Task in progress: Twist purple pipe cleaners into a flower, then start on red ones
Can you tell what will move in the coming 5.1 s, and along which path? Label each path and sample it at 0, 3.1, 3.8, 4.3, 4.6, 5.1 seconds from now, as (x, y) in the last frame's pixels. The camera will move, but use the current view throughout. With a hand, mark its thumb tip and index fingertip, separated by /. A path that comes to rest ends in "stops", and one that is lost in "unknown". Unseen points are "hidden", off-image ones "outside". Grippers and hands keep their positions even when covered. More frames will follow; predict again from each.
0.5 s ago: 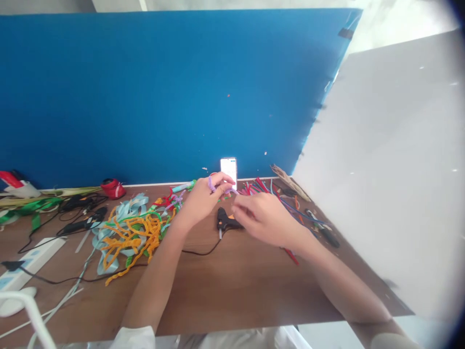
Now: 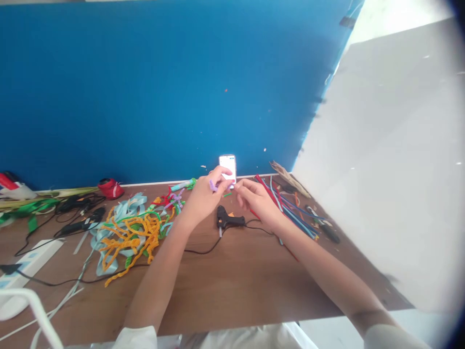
twisted purple pipe cleaner flower: (214, 186) (210, 183) (214, 188) (219, 195) stops
left hand: (232, 182)/(234, 179) (230, 177)/(229, 189) (236, 178)/(237, 183) (238, 181)/(241, 182) (237, 182)/(238, 188) (238, 181)/(239, 187)

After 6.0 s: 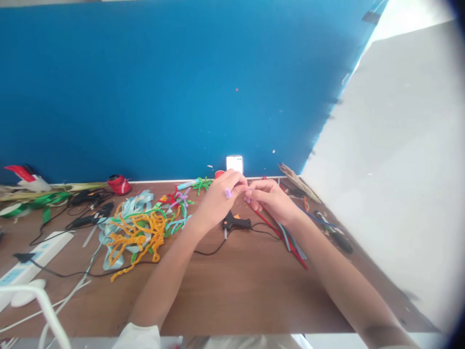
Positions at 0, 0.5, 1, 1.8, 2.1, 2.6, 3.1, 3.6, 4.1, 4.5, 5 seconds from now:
right hand: (244, 193)/(249, 202) (242, 195)/(250, 206) (248, 188)/(255, 194) (246, 191)/(247, 197) (248, 191)/(246, 197) (251, 190)/(244, 195) (249, 182)/(250, 184) (245, 191)/(249, 200) (244, 185)/(243, 200) (246, 187)/(250, 197) (249, 192)/(253, 198)

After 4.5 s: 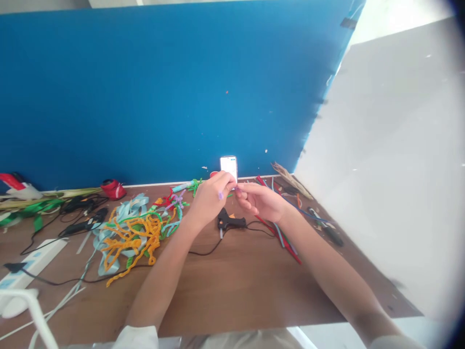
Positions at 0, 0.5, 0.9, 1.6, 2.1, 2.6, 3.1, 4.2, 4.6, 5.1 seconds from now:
twisted purple pipe cleaner flower: (221, 195) (220, 197) (226, 193) (214, 186) (216, 191) (218, 194) (224, 194) (218, 185) stops

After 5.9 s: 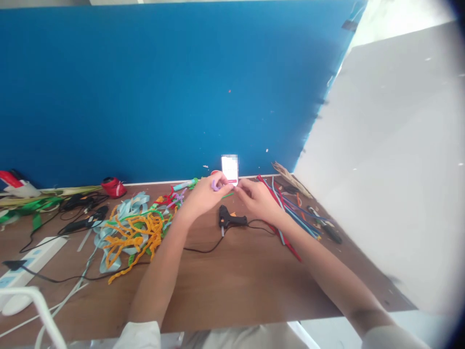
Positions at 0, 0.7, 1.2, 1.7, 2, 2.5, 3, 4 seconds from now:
twisted purple pipe cleaner flower: (217, 185) (226, 179) (229, 181) (235, 184) (235, 179) (238, 179) (242, 179) (248, 173)
left hand: (232, 188)/(228, 191) (234, 181)/(227, 178) (233, 175)/(230, 186) (242, 177)/(244, 182) (243, 180)/(237, 182) (243, 181)/(242, 182) (244, 183)/(240, 184) (246, 185)/(244, 183)
right hand: (237, 190)/(241, 199) (229, 207)/(232, 216) (237, 192)/(239, 194) (234, 197)/(240, 207) (231, 192)/(235, 201) (240, 187)/(246, 201) (241, 184)/(246, 200) (243, 178)/(244, 192)

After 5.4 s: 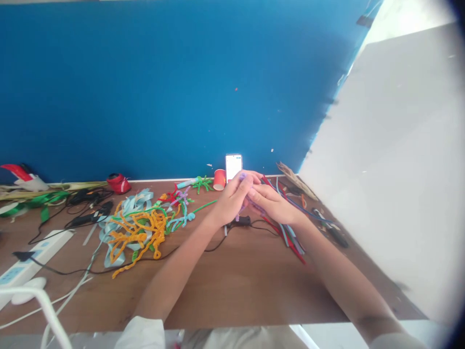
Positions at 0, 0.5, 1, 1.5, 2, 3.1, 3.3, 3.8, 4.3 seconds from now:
twisted purple pipe cleaner flower: (243, 180) (246, 184) (244, 179) (247, 180) (241, 177) (241, 179) (234, 175) (234, 176) (237, 181)
left hand: (252, 175)/(260, 183) (248, 173)/(252, 177) (257, 178)/(259, 178) (258, 181)/(269, 184) (248, 172)/(259, 178) (249, 174)/(251, 190) (243, 168)/(245, 183) (240, 166)/(243, 177) (238, 172)/(245, 178)
right hand: (247, 191)/(251, 207) (244, 185)/(243, 197) (249, 185)/(248, 198) (251, 189)/(245, 197) (240, 189)/(243, 197) (268, 202)/(265, 200) (268, 202)/(264, 199) (266, 199)/(263, 198) (268, 188)/(270, 191)

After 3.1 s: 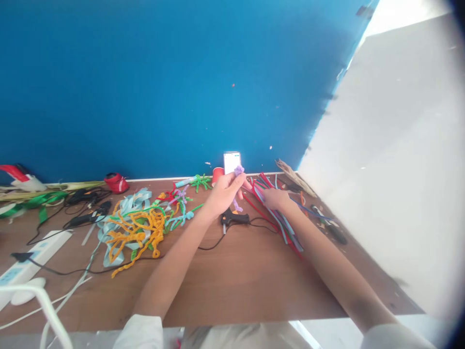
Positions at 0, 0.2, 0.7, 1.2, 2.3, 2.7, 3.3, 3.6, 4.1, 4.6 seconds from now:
twisted purple pipe cleaner flower: (238, 176) (231, 172) (231, 173) (234, 178) (241, 173) (247, 175) (252, 176) (240, 172) (245, 173) (249, 175)
straight purple pipe cleaner: hidden hidden hidden (265, 183) (249, 171) (248, 174) (247, 177) (242, 172) (238, 171) (242, 174)
left hand: (246, 171)/(249, 187) (240, 165)/(242, 180) (238, 163)/(240, 174) (235, 169)/(242, 175) (243, 165)/(243, 182) (251, 178)/(248, 186) (253, 176)/(245, 192) (241, 165)/(241, 185) (247, 168)/(246, 186) (249, 171)/(247, 188)
right hand: (267, 199)/(263, 197) (266, 199)/(262, 196) (264, 196)/(261, 195) (266, 184)/(268, 188) (258, 177)/(257, 184) (258, 178)/(255, 185) (255, 181)/(253, 190) (259, 180)/(257, 187) (254, 179)/(261, 192) (259, 179)/(256, 175)

